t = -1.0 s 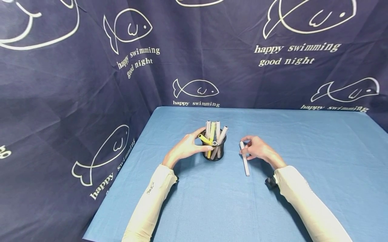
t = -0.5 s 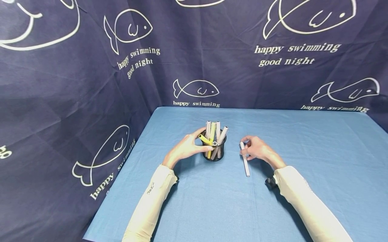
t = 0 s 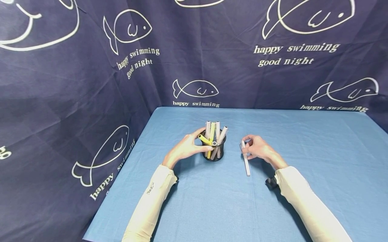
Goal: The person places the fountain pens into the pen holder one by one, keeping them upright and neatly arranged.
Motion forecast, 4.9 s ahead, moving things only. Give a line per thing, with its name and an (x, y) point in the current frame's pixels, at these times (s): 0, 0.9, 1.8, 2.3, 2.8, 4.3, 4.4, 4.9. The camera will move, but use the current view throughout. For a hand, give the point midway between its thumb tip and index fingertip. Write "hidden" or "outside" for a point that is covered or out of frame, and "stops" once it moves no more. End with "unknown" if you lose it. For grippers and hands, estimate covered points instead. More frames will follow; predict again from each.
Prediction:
pale lavender fountain pen: (246, 158) (246, 153) (247, 146) (246, 142) (245, 138) (238, 129) (238, 129) (235, 127)
right hand: (246, 146) (249, 141) (252, 134) (252, 129) (251, 125) (246, 116) (245, 115) (242, 113)

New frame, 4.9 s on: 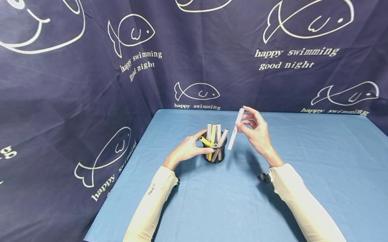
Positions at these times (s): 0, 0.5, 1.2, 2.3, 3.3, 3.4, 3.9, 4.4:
pale lavender fountain pen: (236, 129) (234, 128) (231, 126) (229, 127) (226, 131) (226, 132) (223, 142) (223, 142)
right hand: (243, 116) (242, 114) (241, 114) (238, 115) (235, 119) (235, 119) (238, 119) (247, 122)

